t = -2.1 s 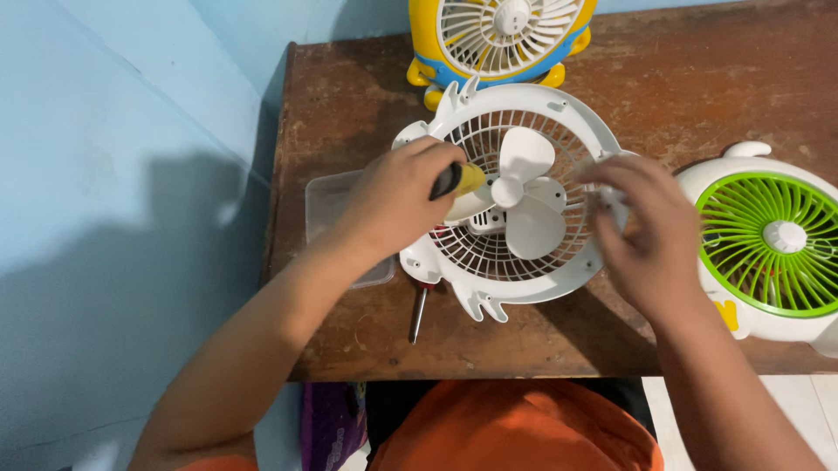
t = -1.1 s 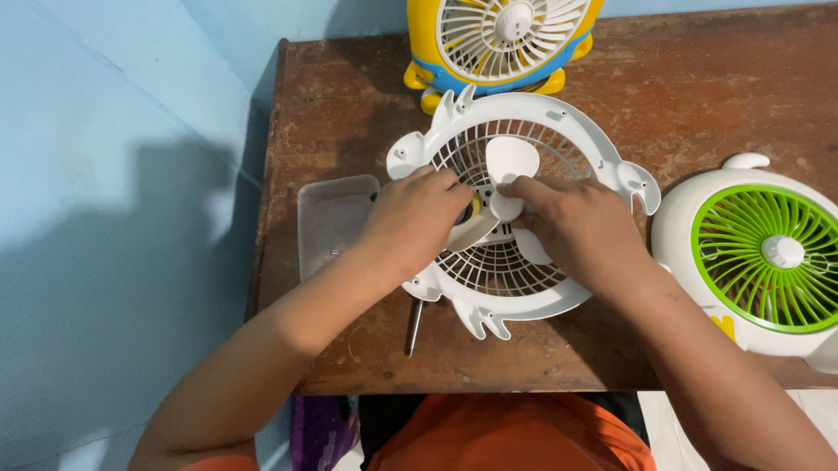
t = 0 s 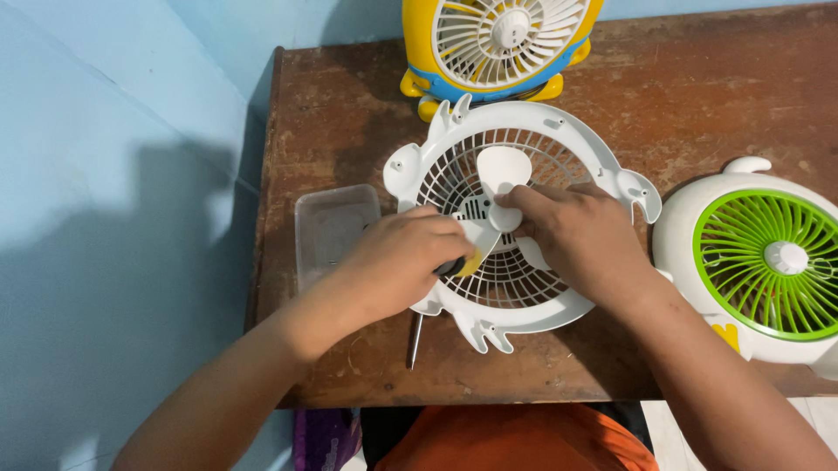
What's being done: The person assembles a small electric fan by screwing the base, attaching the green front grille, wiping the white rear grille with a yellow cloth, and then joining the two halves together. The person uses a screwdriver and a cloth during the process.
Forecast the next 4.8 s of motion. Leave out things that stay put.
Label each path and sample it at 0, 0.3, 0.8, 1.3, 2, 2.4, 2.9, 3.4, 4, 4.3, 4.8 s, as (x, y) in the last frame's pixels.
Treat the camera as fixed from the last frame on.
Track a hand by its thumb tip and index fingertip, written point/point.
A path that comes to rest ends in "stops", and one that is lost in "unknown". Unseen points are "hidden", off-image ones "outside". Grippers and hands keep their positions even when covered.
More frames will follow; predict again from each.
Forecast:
yellow cloth with black trim: (463, 263) (464, 237) (475, 223) (508, 229) (470, 218) (460, 240) (462, 246) (476, 226) (484, 236) (461, 242) (442, 181)
left hand: (435, 261)/(474, 253) (441, 249)/(458, 225) (460, 237)/(472, 215) (486, 231)/(502, 224) (451, 239)/(471, 199) (447, 256)/(460, 220) (456, 253)/(469, 235) (459, 245)/(469, 224) (462, 255)/(467, 233) (432, 255)/(444, 243) (427, 202)/(437, 167)
right hand: (526, 228)/(510, 201) (524, 229)/(506, 201) (520, 231)/(522, 198) (523, 232)/(531, 210) (530, 219)/(520, 192) (519, 239)/(505, 192) (520, 239)/(500, 206) (525, 235)/(501, 206) (529, 234)/(500, 205) (522, 231)/(501, 203) (516, 227)/(512, 200)

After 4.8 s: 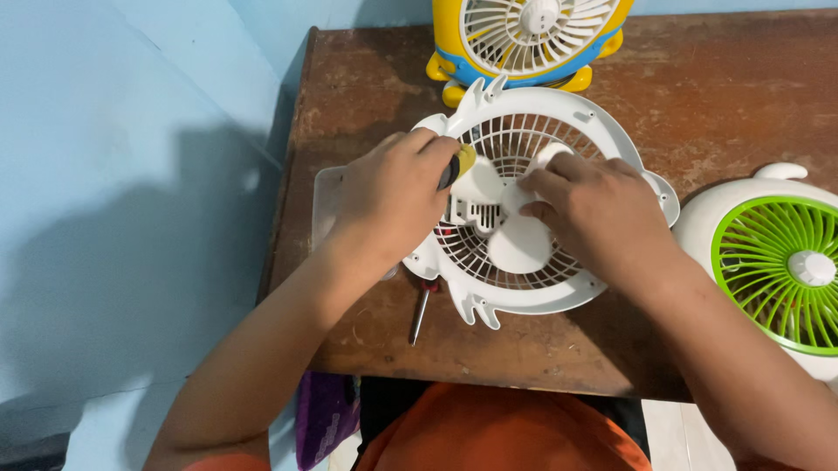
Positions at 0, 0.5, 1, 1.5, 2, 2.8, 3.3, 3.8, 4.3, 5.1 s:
yellow cloth with black trim: (460, 162) (487, 217) (476, 221) (487, 204) (506, 225) (494, 259) (492, 212) (505, 247) (476, 201) (533, 212)
left hand: (442, 183)/(456, 148) (470, 231)/(483, 204) (451, 231)/(482, 211) (469, 215)/(483, 196) (482, 246)/(491, 221) (468, 267)/(485, 252) (465, 226)/(475, 215) (475, 258)/(486, 247) (458, 222)/(476, 184) (506, 217)/(532, 202)
right hand: (529, 216)/(528, 188) (540, 224)/(511, 189) (531, 223)/(520, 187) (540, 217)/(516, 187) (544, 216)/(519, 186) (546, 220)/(515, 191) (552, 214)/(519, 187) (546, 224)/(519, 195) (543, 215)/(528, 189) (545, 192)/(534, 156)

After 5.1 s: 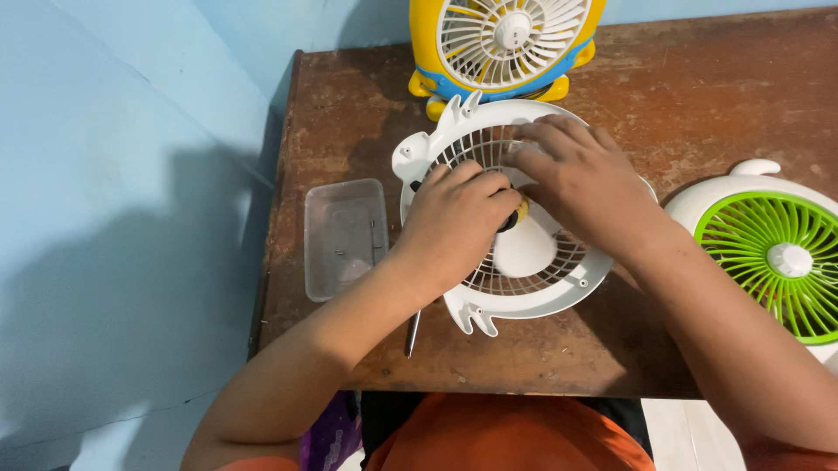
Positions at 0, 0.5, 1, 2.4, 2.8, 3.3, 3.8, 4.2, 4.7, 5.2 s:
white rear fan grille with blades: (511, 207) (507, 205) (511, 207) (502, 209) (501, 208) (500, 202) (508, 203) (526, 197) (526, 197) (518, 208)
yellow cloth with black trim: (516, 213) (499, 224) (496, 218) (489, 233) (494, 235) (469, 199) (514, 216) (576, 175) (629, 180) (416, 154)
left hand: (490, 220)/(514, 204) (483, 241)/(492, 216) (472, 228)/(478, 220) (482, 255)/(490, 212) (491, 254)/(488, 221) (451, 201)/(462, 183) (503, 231)/(515, 196) (563, 164)/(569, 127) (622, 186)/(622, 137) (420, 147)/(409, 113)
right hand: (527, 193)/(513, 159) (538, 197)/(557, 187) (561, 197)/(545, 195) (538, 214)/(498, 178) (532, 220)/(519, 195) (528, 215)/(523, 191) (543, 220)/(539, 201) (583, 242)/(612, 150) (617, 228)/(642, 168) (586, 239)/(597, 222)

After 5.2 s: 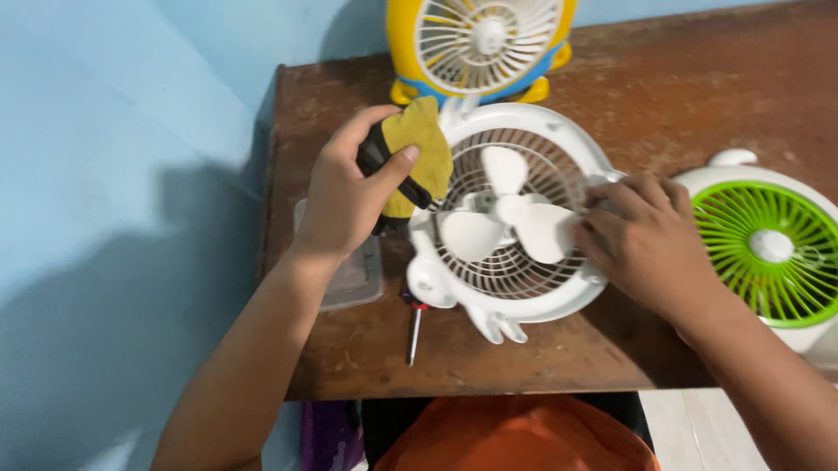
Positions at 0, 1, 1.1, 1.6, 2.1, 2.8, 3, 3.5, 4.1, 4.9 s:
white rear fan grille with blades: (512, 211) (461, 187) (456, 184) (481, 203) (487, 217) (503, 214) (505, 213) (568, 126) (568, 138) (523, 186)
yellow cloth with black trim: (410, 160) (337, 134) (342, 145) (333, 167) stops
purple toothbrush: hidden hidden hidden hidden hidden hidden hidden hidden (438, 211) (407, 267)
left hand: (413, 153)/(402, 119) (331, 125)/(325, 106) (340, 141)/(333, 114) (390, 220)/(375, 202) (398, 262)/(399, 238) (390, 260)/(387, 245) (379, 220)/(375, 194) (459, 195)/(443, 161) (447, 241)/(425, 209) (432, 210)/(406, 172)
right hand: (579, 239)/(589, 222) (379, 147)/(353, 123) (386, 148)/(360, 124) (567, 160)/(555, 121) (659, 200)/(650, 181) (583, 279)/(583, 240) (596, 268)/(590, 228) (700, 141)/(705, 89) (695, 151)/(700, 107) (661, 175)/(664, 130)

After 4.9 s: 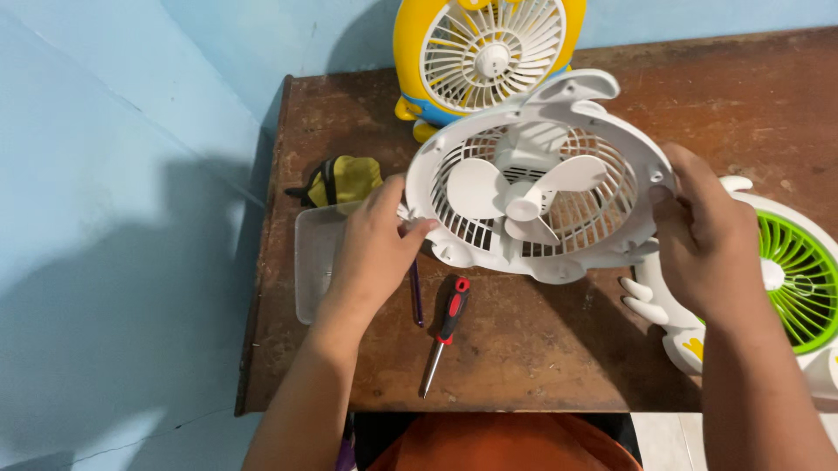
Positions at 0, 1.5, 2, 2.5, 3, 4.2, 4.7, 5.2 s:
white rear fan grille with blades: (526, 203) (534, 154) (531, 147) stops
yellow cloth with black trim: (342, 182) (342, 182) (342, 182) (342, 182) (342, 182) (342, 182) (342, 182) (376, 189)
clear plastic container: (329, 262) (329, 262) (329, 262) (329, 262) (315, 267) (286, 301) stops
red and black screwdriver: (445, 335) (445, 335) (450, 296) (422, 291) (413, 284) (406, 280) (382, 297) (386, 312)
purple toothbrush: (415, 285) (415, 285) (415, 285) (415, 285) (415, 285) (364, 247) (348, 284) (348, 284)
left hand: (437, 224)/(412, 187) (445, 178)/(403, 142) (455, 322)/(434, 285) (368, 303)/(357, 292) (286, 333)/(292, 320) (371, 300)/(373, 270) (342, 278)/(338, 255) (353, 199)/(364, 181)
right hand: (663, 195)/(665, 151) (605, 181)/(611, 164) (612, 209)/(665, 161) (440, 314)/(439, 259) (408, 301)/(394, 258) (416, 296)/(399, 255) (395, 311)/(372, 272) (403, 296)/(394, 264)

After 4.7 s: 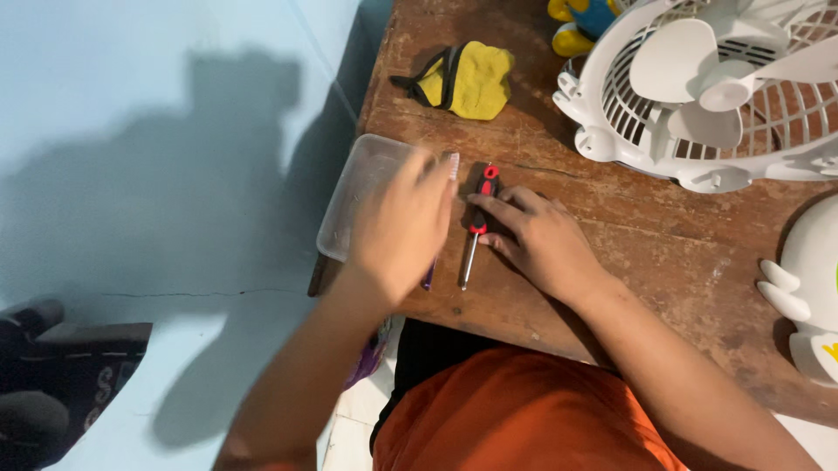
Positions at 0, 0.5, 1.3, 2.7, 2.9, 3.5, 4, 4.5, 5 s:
white rear fan grille with blades: (728, 88) (728, 88) (715, 90) (660, 185) (661, 170) (681, 169) stops
yellow cloth with black trim: (465, 80) (481, 112) (420, 126) stops
left hand: (450, 191)/(449, 166) (458, 115)/(476, 96) (589, 87)/(581, 54) (550, 132)/(558, 102) (553, 124)/(557, 93) (790, 225)/(813, 201) outside outside (763, 296)/(823, 242)
right hand: (488, 245)/(476, 197) (506, 230)/(505, 192) outside (819, 204)/(798, 182) (820, 186)/(796, 165) outside outside outside outside

